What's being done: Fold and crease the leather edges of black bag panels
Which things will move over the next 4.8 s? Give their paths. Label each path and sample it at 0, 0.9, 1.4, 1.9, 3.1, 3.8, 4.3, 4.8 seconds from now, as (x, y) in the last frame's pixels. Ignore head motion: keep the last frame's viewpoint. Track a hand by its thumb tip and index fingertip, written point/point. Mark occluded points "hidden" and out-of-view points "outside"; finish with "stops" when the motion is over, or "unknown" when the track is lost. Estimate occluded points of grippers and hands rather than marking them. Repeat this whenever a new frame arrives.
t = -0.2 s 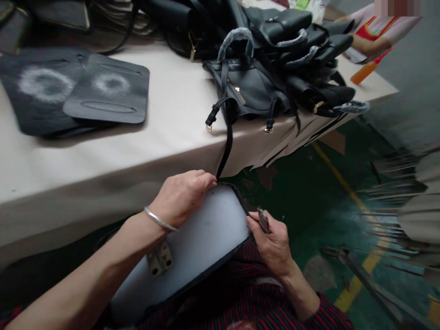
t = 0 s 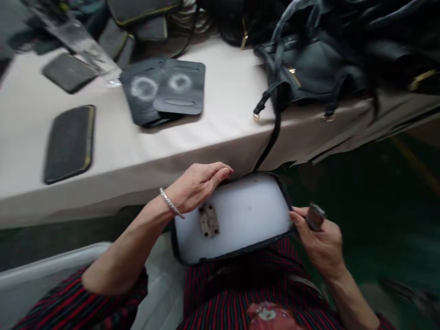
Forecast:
wooden-handled creasing tool: (315, 217) (314, 216) (310, 216) (314, 218) (215, 123) (123, 148) (129, 141) (291, 138)
yellow-edged black base panel: (70, 143) (70, 143) (70, 143) (70, 143) (70, 143) (65, 142) (64, 142) (237, 186)
left hand: (224, 170)/(229, 175) (161, 224)/(168, 223) (171, 220)/(170, 204) (176, 254)/(175, 253) unknown
right hand: (290, 216)/(289, 213) (285, 214)/(290, 212) (284, 214)/(288, 211) (283, 214)/(288, 212) (200, 124)/(213, 128) (127, 155)/(137, 159) (123, 155)/(150, 161) (247, 170)/(251, 146)

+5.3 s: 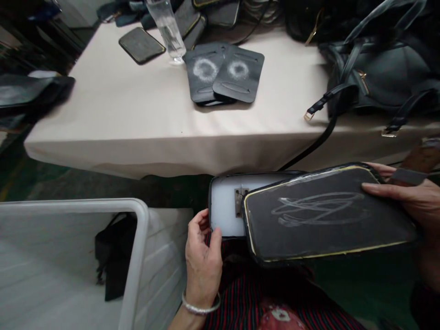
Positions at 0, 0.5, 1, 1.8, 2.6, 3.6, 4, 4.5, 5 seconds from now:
wooden-handled creasing tool: (412, 171) (399, 169) (368, 171) (310, 183) (240, 228) (254, 224) (375, 224) (351, 225) (351, 224)
yellow-edged black base panel: (327, 214) (305, 200) (282, 202) (267, 205) (270, 205) (261, 203) (275, 209) (268, 209) (273, 205)
left hand: (218, 226)/(207, 211) (220, 228)/(208, 213) (216, 227)/(209, 213) (219, 213)/(207, 210) (211, 220)/(212, 211) (216, 209)/(214, 202) (327, 192)/(328, 171) (331, 205)/(323, 183) (281, 231)/(311, 221)
right hand: (362, 182)/(356, 165) (343, 180)/(343, 163) (317, 185)/(324, 165) (298, 189)/(315, 161) (241, 224)/(221, 204) (264, 214)/(261, 207) (353, 220)/(342, 205) (339, 220)/(332, 220) (340, 217)/(333, 220)

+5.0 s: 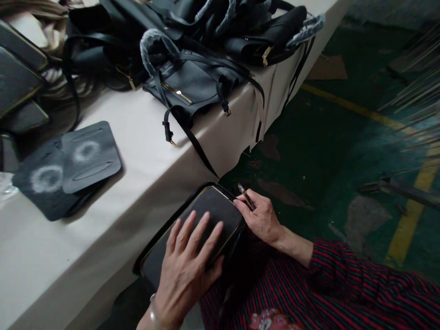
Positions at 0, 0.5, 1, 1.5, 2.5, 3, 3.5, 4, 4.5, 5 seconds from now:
wooden-handled creasing tool: (247, 198) (245, 199) (227, 192) (209, 185) (207, 208) (205, 211) (244, 254) (226, 253) (246, 241) (228, 232)
yellow-edged black base panel: (192, 240) (184, 241) (183, 235) (181, 229) (193, 243) (195, 245) (188, 253) (186, 251) (188, 254) (186, 246)
left hand: (216, 252)/(221, 226) (227, 220)/(225, 199) unknown

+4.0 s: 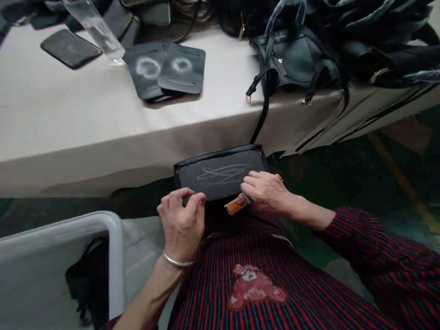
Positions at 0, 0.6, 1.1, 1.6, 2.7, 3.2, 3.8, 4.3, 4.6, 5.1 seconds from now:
wooden-handled creasing tool: (245, 199) (267, 201) (257, 186) (296, 186) hidden (286, 175) (287, 182) (278, 176) (274, 169) (312, 154)
yellow-edged black base panel: (221, 177) (222, 180) (221, 175) (225, 179) (222, 175) (222, 181) (225, 173) (229, 168) (225, 164) (232, 177)
left hand: (202, 205)/(204, 200) (229, 221)/(232, 198) (241, 210)/(251, 199) (266, 193)/(261, 191) (270, 186)/(270, 185) (270, 191)/(276, 186) (272, 185)/(270, 185) (270, 182)/(266, 173) (265, 184)/(268, 168) (275, 189)/(266, 167)
right hand: (247, 191)/(248, 195) (266, 190)/(271, 195) (265, 183)/(263, 186) (293, 170)/(290, 180) unknown

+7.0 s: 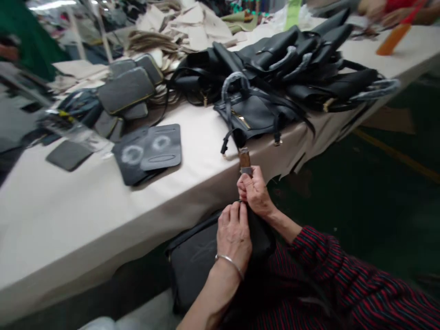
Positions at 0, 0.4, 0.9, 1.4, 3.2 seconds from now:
wooden-handled creasing tool: (245, 171) (179, 220) (173, 241) (166, 263) (122, 247)
yellow-edged black base panel: (213, 257) (204, 256) (195, 260) (202, 262) hidden
left hand: (242, 222)/(246, 204) (176, 254)/(163, 245) (157, 261)/(159, 255) (160, 269)/(162, 267) (110, 235)/(112, 226)
right hand: (242, 175)/(245, 176) (188, 223)/(186, 223) (163, 253)/(165, 255) (175, 260)/(171, 246) (123, 257)/(130, 248)

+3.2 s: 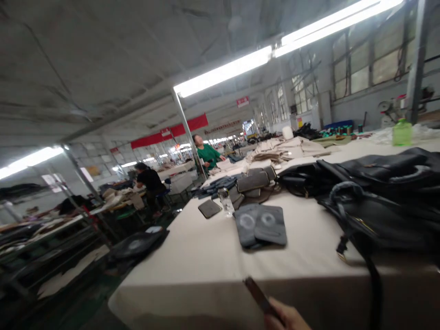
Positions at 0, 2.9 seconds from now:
wooden-handled creasing tool: (263, 301) outside
left hand: (243, 283)/(241, 275) outside
right hand: (267, 312)/(265, 309) outside

